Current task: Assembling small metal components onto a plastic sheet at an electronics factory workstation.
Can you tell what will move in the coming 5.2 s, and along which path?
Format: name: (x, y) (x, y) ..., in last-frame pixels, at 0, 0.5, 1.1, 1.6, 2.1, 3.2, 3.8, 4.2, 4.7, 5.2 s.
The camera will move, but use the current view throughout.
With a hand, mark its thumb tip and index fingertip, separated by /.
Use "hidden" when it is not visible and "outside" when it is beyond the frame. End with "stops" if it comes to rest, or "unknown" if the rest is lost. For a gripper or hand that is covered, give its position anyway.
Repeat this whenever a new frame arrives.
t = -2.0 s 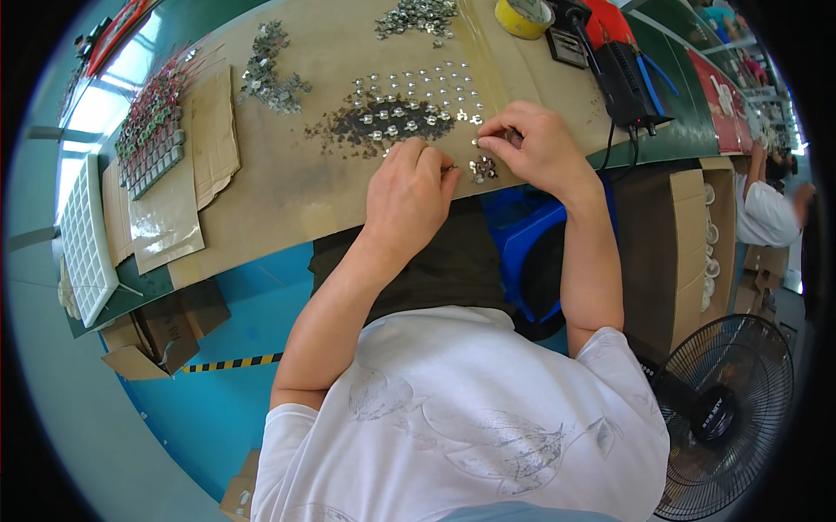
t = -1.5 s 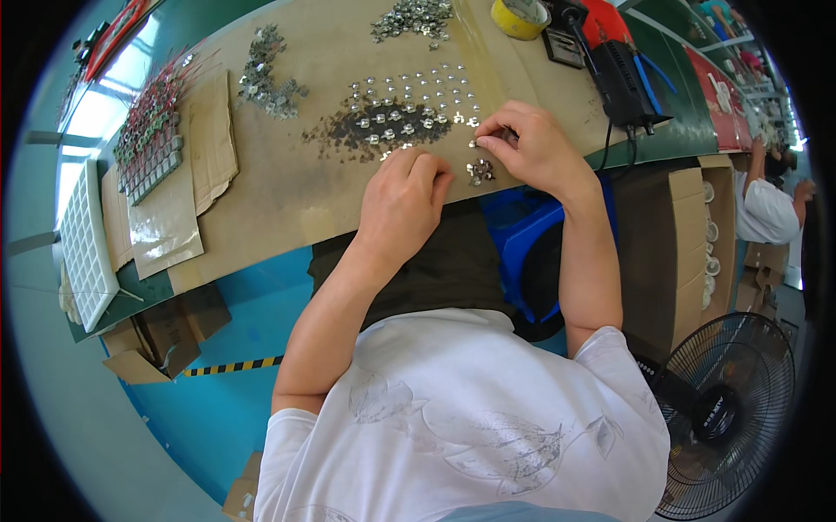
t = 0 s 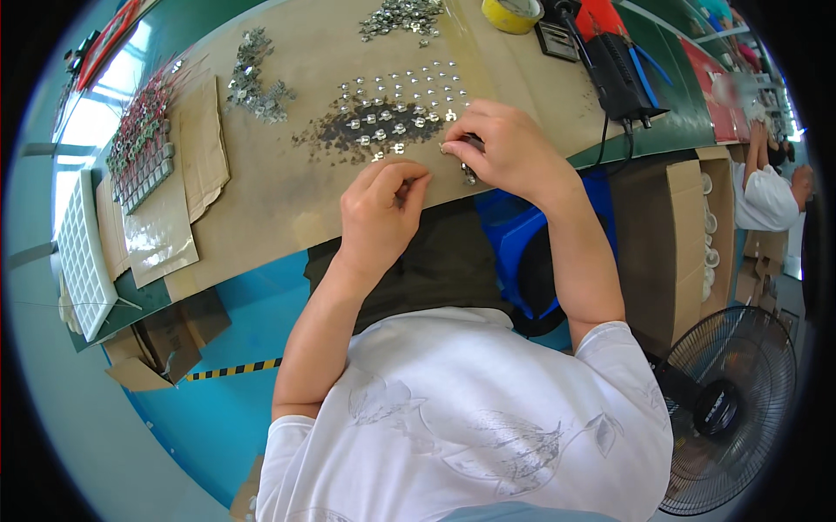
black pen: hidden hidden (448, 138) (481, 146) (539, 139) (547, 148) hidden hidden hidden (504, 131)
small silver metal clip: (443, 147) (433, 142) (417, 138) stops
left hand: (426, 175)/(422, 171) (429, 185)/(424, 184) (421, 184)/(419, 179) (428, 177)/(425, 162) (428, 174)/(427, 157) (431, 174)/(426, 160) (434, 168)/(422, 149) (425, 162)/(410, 146) (434, 153)/(420, 129) (445, 154)/(437, 137)
right hand: (449, 148)/(455, 141) (445, 144)/(446, 137) (431, 139)/(423, 129) (461, 154)/(444, 135) (456, 169)/(442, 159) (460, 173)/(448, 166) (456, 168)/(449, 154) (452, 153)/(447, 139) (453, 162)/(443, 146) (482, 132)/(477, 123)

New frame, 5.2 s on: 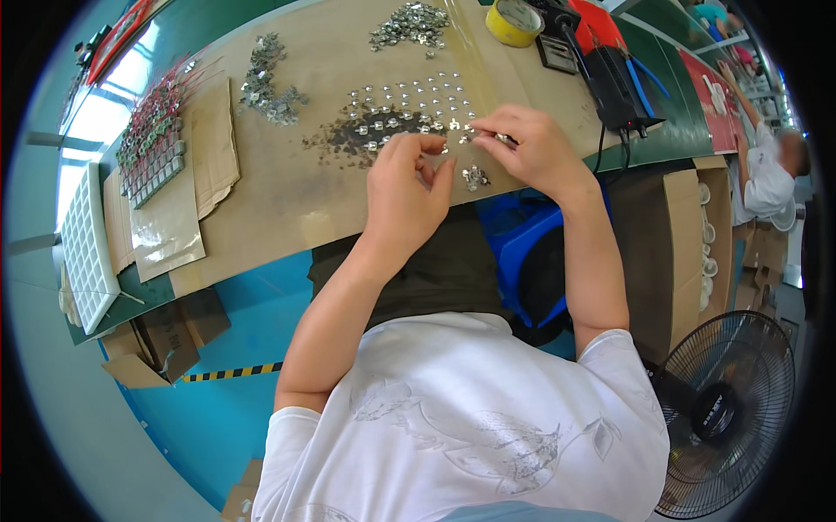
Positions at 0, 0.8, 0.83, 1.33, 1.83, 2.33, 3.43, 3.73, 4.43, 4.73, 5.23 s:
small bunch of silver metal clips: (474, 177) (474, 177) (474, 177) (474, 177) (474, 177) (474, 177) (454, 232) (461, 223) (459, 230) (445, 225) (411, 239)
black pen: (504, 140) (525, 180) (525, 180) (517, 182) (506, 157) (490, 147) hidden hidden hidden hidden hidden
left hand: (447, 161)/(440, 145) (467, 189)/(465, 175) (466, 189)/(465, 175) (468, 185)/(464, 173) (452, 163)/(453, 158) (458, 158)/(456, 155) (446, 195)/(470, 191) (451, 186)/(490, 186) (456, 203)/(488, 208) (436, 201)/(460, 210) (403, 215)/(411, 229)
right hand: (483, 141)/(479, 132) (496, 183)/(497, 175) (497, 182)/(498, 174) (491, 176)/(490, 167) (478, 157)/(471, 148) (472, 145)/(469, 134) (483, 228)/(467, 208) (509, 170)/(508, 155) (483, 174)/(479, 161) (485, 176)/(473, 162) (486, 212)/(475, 188)

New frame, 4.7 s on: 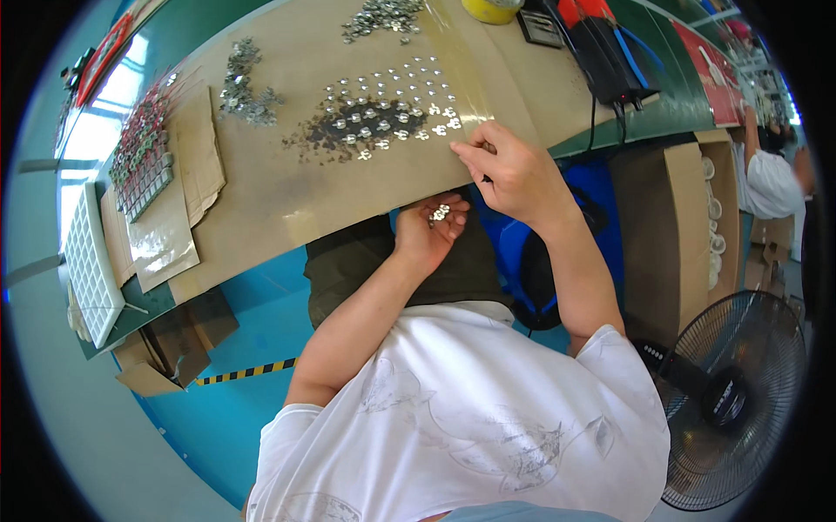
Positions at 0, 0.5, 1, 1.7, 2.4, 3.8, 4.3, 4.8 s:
small bunch of silver metal clips: (439, 213) (404, 229) (400, 269) (353, 97) hidden hidden hidden hidden
black pen: hidden hidden hidden hidden (534, 312) (520, 54) stops
left hand: (429, 189)/(454, 196) (396, 205)/(405, 219) (401, 231)/(401, 263) (371, 41)/(361, 86) outside/(369, 2) (458, 211)/(455, 203) (453, 223)/(453, 212) (454, 222)/(454, 214)
right hand: (474, 160)/(459, 146) (477, 197)/(464, 173) (480, 277)/(485, 273) (535, 355)/(542, 351) (524, 303)/(515, 298) unknown

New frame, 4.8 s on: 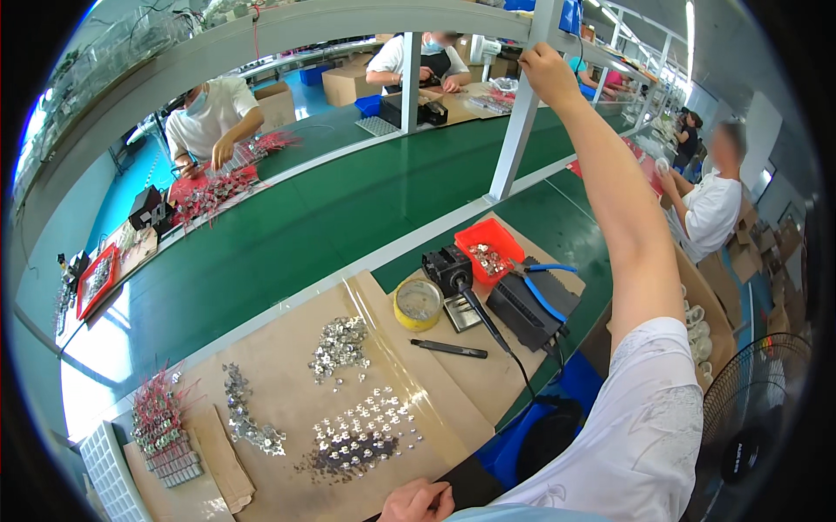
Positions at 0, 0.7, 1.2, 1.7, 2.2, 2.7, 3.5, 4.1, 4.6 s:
short thin metal rod: hidden hidden (649, 327) (557, 367) hidden hidden hidden (454, 375) hidden
left hand: (443, 487)/(439, 485) (445, 487)/(445, 487) (447, 473)/(448, 472) (486, 417)/(510, 394) (482, 429)/(500, 406) (452, 454)/(469, 424) (470, 437)/(480, 412) (460, 429)/(474, 405) (467, 430)/(481, 406)
right hand: (524, 63)/(524, 60) (532, 98)/(536, 95) (634, 334)/(632, 327) (565, 366)/(571, 365) (482, 329)/(487, 331) (483, 337)/(484, 341) (470, 360)/(469, 364) (464, 372)/(463, 377) (503, 342)/(502, 344)

